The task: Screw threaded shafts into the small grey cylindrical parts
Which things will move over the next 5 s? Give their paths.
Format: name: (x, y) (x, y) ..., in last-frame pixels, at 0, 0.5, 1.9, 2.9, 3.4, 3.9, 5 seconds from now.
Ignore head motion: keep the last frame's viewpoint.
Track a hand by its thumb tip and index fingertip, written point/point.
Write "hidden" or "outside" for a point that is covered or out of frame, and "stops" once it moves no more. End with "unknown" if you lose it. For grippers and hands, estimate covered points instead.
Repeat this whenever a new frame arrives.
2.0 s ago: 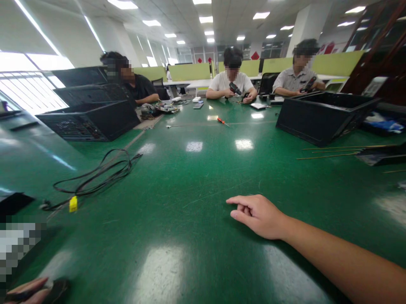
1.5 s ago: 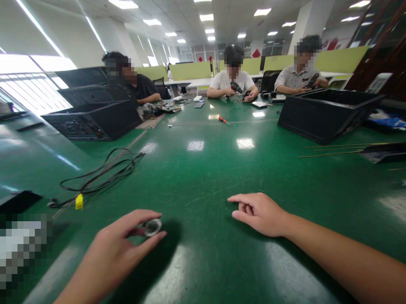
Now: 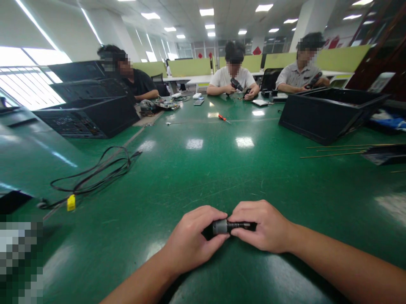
left hand: (225, 235)/(229, 222) (225, 233)/(229, 220) (224, 232)/(227, 217) (224, 232)/(226, 217) stops
right hand: (235, 232)/(228, 229) (235, 233)/(229, 229) (234, 231)/(230, 226) (235, 229)/(231, 224) (236, 227)/(232, 223) stops

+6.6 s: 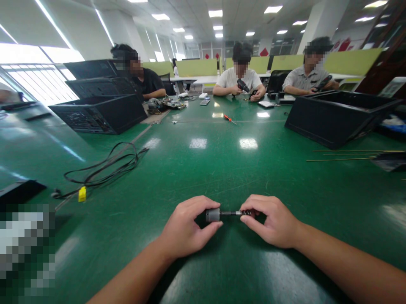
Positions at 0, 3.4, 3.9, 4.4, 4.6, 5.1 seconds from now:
grey cylindrical part with shaft: hidden (78, 256) (139, 233) (177, 219) (220, 203) (223, 216)
black coil spring: hidden hidden hidden (180, 212) (229, 201) (238, 215)
right hand: (243, 219)/(241, 217) (241, 233)/(233, 220) (240, 238)/(231, 222) (233, 228)/(226, 195) (235, 225)/(230, 195) (239, 228)/(232, 214)

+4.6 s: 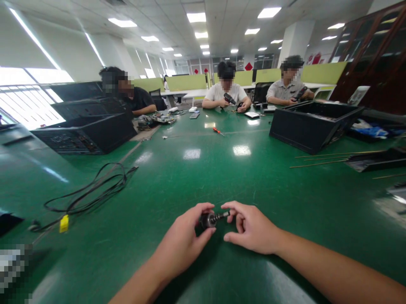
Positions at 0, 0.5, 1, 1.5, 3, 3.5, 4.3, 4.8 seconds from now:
grey cylindrical part with shaft: (210, 220) (213, 234) (217, 238) (217, 238) (217, 237) stops
black coil spring: (219, 217) (229, 231) (232, 233) stops
left hand: (211, 229)/(214, 210) (215, 241)/(220, 229) (220, 247)/(223, 232) (220, 247)/(224, 232) (219, 247)/(223, 231) (219, 246)/(222, 232) (217, 244)/(221, 230) (216, 244)/(220, 229)
right hand: (226, 241)/(220, 210) (230, 244)/(222, 231) (227, 243)/(223, 240) (227, 243)/(224, 241) (229, 242)/(225, 240) (229, 241)/(225, 238) (230, 239)/(226, 235) (231, 239)/(227, 236)

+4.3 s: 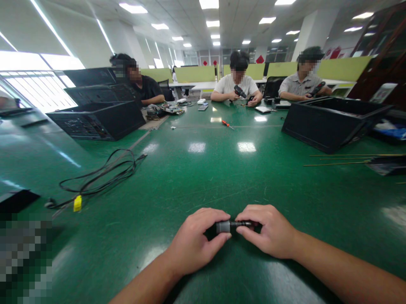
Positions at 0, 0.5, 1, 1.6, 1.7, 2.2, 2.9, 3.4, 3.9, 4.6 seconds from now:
grey cylindrical part with shaft: (225, 227) (224, 227) (222, 225) (220, 223) (220, 223) (219, 222) (218, 221) (216, 220) (215, 218) (174, 201)
black coil spring: (242, 224) (242, 223) (242, 220) (244, 219) (244, 219) (244, 217) stops
left hand: (227, 235)/(231, 221) (226, 235)/(231, 221) (224, 232)/(228, 218) (222, 230)/(226, 216) (221, 230)/(226, 216) (221, 229)/(225, 215) (219, 227)/(223, 214) (217, 226)/(222, 212) (215, 225)/(221, 210) (181, 201)/(176, 183)
right hand: (240, 231)/(235, 227) (240, 231)/(237, 228) (239, 227)/(236, 226) (239, 225)/(237, 225) (239, 225)/(237, 225) (239, 222)/(237, 224) stops

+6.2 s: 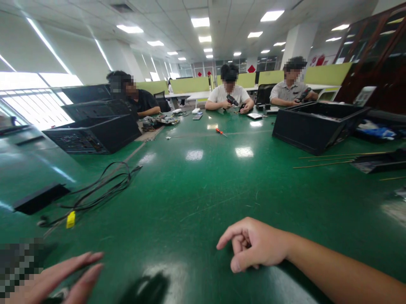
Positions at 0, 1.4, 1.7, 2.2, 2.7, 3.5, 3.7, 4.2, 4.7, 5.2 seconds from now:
grey cylindrical part with shaft: hidden (143, 264) (218, 230) stops
black coil spring: hidden (145, 255) (232, 228) (231, 229) (235, 230) stops
right hand: (230, 279)/(217, 254) (227, 267)/(216, 239) (231, 248)/(224, 219) (231, 244)/(222, 231) (230, 238)/(225, 232) stops

